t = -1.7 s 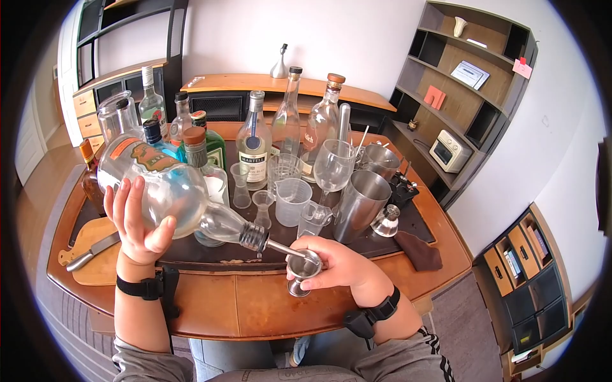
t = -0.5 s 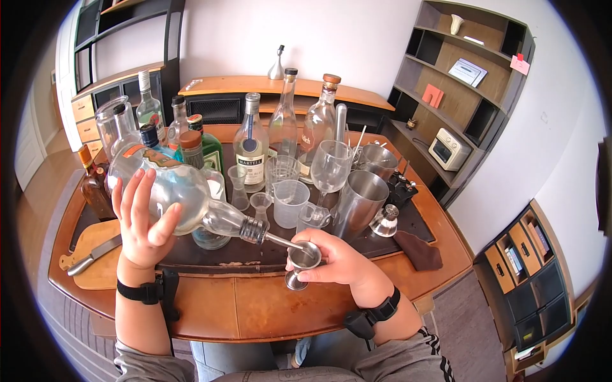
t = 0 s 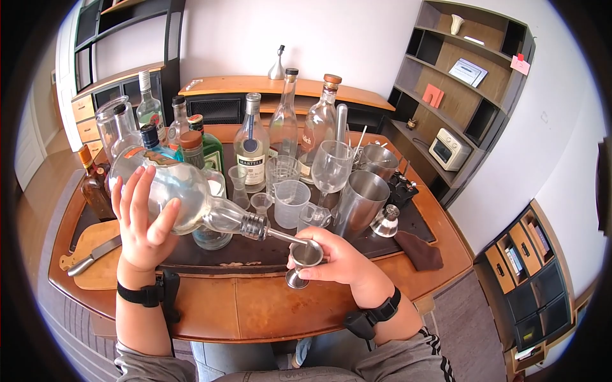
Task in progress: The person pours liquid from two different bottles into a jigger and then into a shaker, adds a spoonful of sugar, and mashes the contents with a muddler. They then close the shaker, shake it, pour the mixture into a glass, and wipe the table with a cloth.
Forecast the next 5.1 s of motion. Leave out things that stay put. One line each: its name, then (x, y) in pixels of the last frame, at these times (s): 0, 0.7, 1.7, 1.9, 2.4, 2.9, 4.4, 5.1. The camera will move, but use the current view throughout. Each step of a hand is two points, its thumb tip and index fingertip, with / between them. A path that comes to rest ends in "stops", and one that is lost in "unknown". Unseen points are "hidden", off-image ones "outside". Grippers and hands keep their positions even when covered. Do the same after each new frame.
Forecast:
clear bottle with pour spout: (177, 194) (176, 194) (220, 229) (237, 235) (243, 235) stops
steel jigger: (303, 262) (303, 260) (303, 256) (304, 253) (306, 250) (308, 247) (398, 176) (393, 175)
left hand: (163, 207)/(175, 198) (172, 206)/(146, 182) (219, 257)/(198, 194) (236, 265)/(216, 203) (248, 268)/(227, 209) (243, 269)/(229, 209) (248, 270)/(232, 208) (250, 272)/(231, 208)
right hand: (298, 277)/(292, 247) (299, 275)/(293, 247) (297, 266)/(294, 241) (297, 263)/(295, 237) (298, 259)/(297, 233) (300, 255)/(298, 230) (388, 184)/(398, 166) (402, 181)/(394, 162)

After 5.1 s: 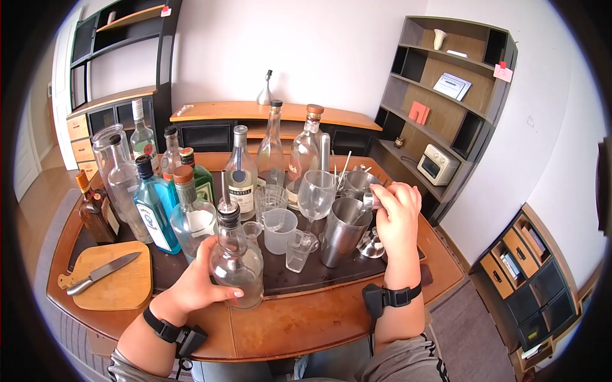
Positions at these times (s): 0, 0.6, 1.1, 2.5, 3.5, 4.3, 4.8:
steel jigger: (374, 201) (374, 199) (376, 199) (380, 236) (363, 249) stops
right hand: (383, 206)/(374, 189) (385, 207)/(374, 190) (386, 205)/(376, 189) (378, 232)/(375, 217) (365, 242)/(365, 233) (391, 201)/(390, 203) (394, 201)/(392, 202)

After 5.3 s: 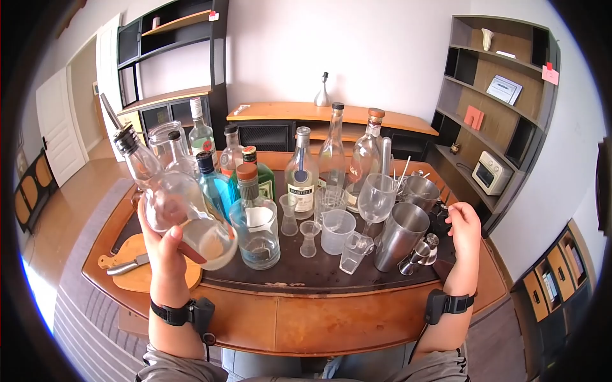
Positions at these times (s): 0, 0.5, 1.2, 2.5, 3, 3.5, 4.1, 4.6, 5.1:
clear bottle with pour spout: (182, 205) (185, 202) (186, 203) (202, 229) (208, 233) (213, 234) (215, 237) (200, 240) (199, 237)
left hand: (174, 227)/(153, 186) (188, 207)/(162, 183) (192, 208)/(165, 183) (211, 244)/(183, 209) (218, 248)/(189, 213) (223, 249)/(194, 212) stops
right hand: (451, 208)/(449, 209) (450, 208)/(447, 209) (449, 208)/(446, 209) (448, 209)/(447, 210) (448, 209)/(447, 210) (448, 209)/(447, 210) (449, 208)/(448, 210) (477, 216)/(476, 212) (246, 205)/(267, 158)

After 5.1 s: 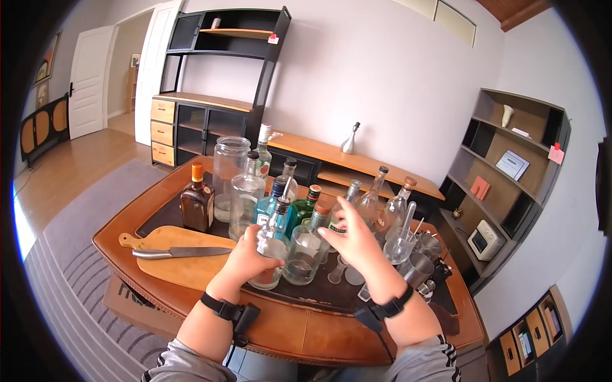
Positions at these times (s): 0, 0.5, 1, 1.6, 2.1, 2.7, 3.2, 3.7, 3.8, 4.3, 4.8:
clear bottle with pour spout: (271, 248) (278, 250) (293, 252) (292, 254) (292, 252) (299, 234) stops
steel shaker tin: (414, 270) (414, 270) (414, 270) (409, 276) (439, 283) (369, 304) (309, 280) stops
wide clear bottle with copper cap: (307, 248) (315, 248) (330, 245) stops
left hand: (283, 264)/(258, 228) (289, 268)/(265, 231) (299, 270)/(280, 230) (295, 269)/(272, 223) (297, 270)/(276, 225) (274, 250)/(263, 226) (301, 308)/(301, 241) (304, 300)/(296, 240) (307, 302)/(298, 241) stops
right hand: (321, 232)/(341, 201) (317, 221)/(335, 208) (345, 232)/(364, 209) (408, 271)/(426, 260) (447, 283)/(467, 273) (366, 309)/(386, 285) (304, 291)/(322, 262) (413, 237)/(426, 219) (426, 206)/(435, 193) (401, 216)/(406, 206) (418, 199)/(427, 196)

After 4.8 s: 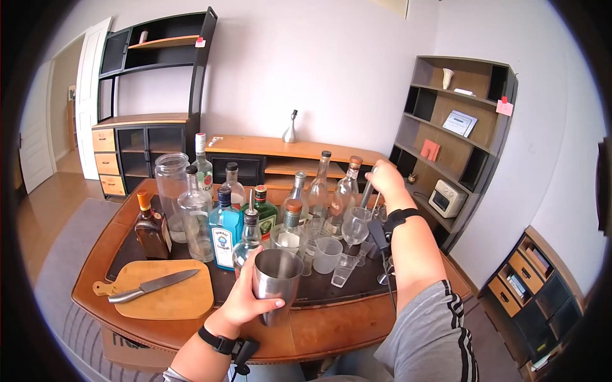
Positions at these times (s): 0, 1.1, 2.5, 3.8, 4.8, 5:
steel shaker tin: (276, 283) (292, 294) (276, 312) stops
steel muddler with black tip: (368, 191) (375, 258) (281, 273) (304, 278) (289, 274) (288, 270)
left hand: (283, 304)/(259, 248) (297, 323)/(291, 270) (276, 323)/(285, 282) (279, 329)/(289, 295) stops
right hand: (367, 176)/(377, 172) (404, 233)/(413, 227) (259, 267)/(266, 266) (278, 265)/(288, 270) (268, 268)/(277, 264) (268, 263)/(276, 259)

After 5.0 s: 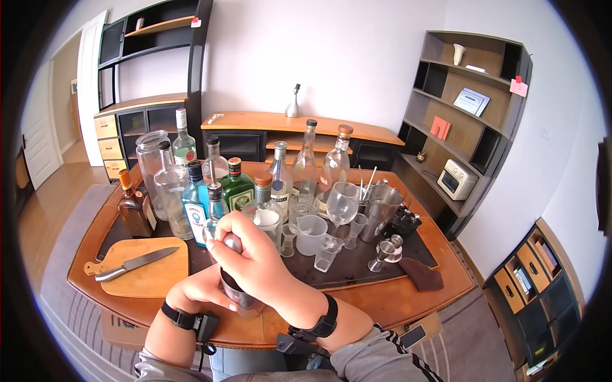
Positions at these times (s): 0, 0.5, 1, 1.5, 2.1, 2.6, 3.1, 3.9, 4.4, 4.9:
steel shaker tin: (241, 296) (238, 297) (240, 303) (239, 298) (242, 301) (242, 301) (246, 285) (249, 286) (248, 285) (250, 281)
steel muddler with black tip: (233, 253) (240, 257) (227, 258) (235, 255) (224, 253) (227, 252) (269, 255) (326, 248) (323, 262) (385, 117)
left hand: (237, 313)/(254, 274) (236, 313)/(254, 274) (236, 315)/(254, 275) (236, 313)/(254, 272) (238, 314)/(256, 270) (233, 313)/(250, 276) (241, 316)/(263, 273) (241, 316)/(261, 268) (241, 318)/(265, 270) (239, 314)/(258, 261)
right hand: (211, 243)/(219, 239) (214, 246)/(224, 242) (206, 249)/(215, 244) (211, 244)/(221, 242) (200, 247)/(212, 244) (204, 244)/(216, 240) (247, 235)/(258, 229) (384, 209)/(394, 208) (382, 224)/(388, 223) (411, 56)/(418, 56)

